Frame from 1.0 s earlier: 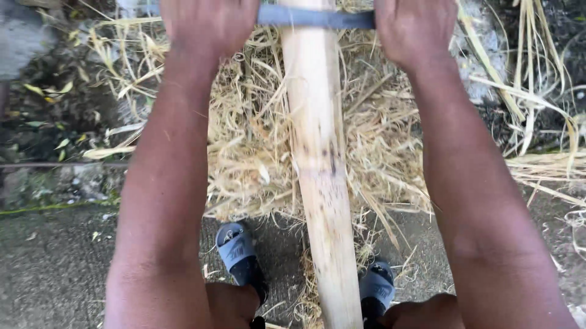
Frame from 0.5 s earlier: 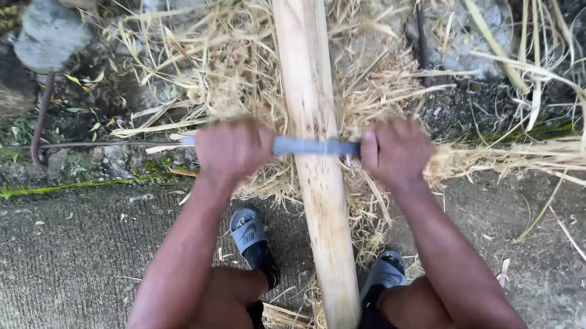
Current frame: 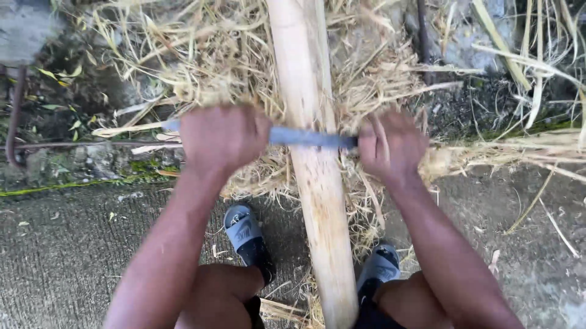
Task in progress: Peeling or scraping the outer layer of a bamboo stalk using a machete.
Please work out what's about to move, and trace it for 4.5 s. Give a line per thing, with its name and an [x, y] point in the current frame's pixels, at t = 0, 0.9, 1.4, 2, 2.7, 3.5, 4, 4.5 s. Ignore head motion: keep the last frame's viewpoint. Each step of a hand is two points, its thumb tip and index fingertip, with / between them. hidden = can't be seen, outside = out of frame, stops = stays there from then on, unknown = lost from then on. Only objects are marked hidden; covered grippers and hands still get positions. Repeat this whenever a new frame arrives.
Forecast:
machete with a black handle: [295, 136] outside [296, 14] [293, 38] [302, 146] [300, 15] [297, 6] outside
right hand: [372, 126]/[378, 142] outside unknown

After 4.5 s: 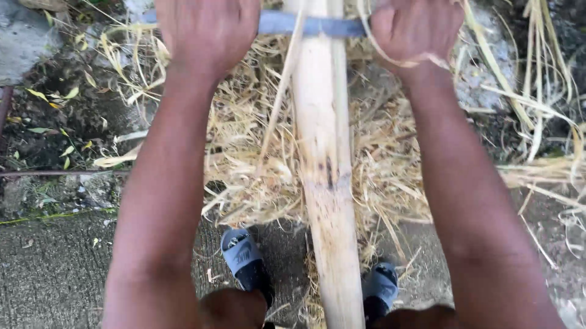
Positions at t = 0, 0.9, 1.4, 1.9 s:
machete with a black handle: [302, 25] [312, 213] [313, 226] [316, 183]
left hand: outside/[233, 1] [267, 186]/[255, 205] [272, 176]/[252, 203] [272, 189]/[256, 217]
right hand: [401, 7]/[404, 4] [384, 184]/[388, 198] [386, 170]/[393, 191] [391, 198]/[398, 211]

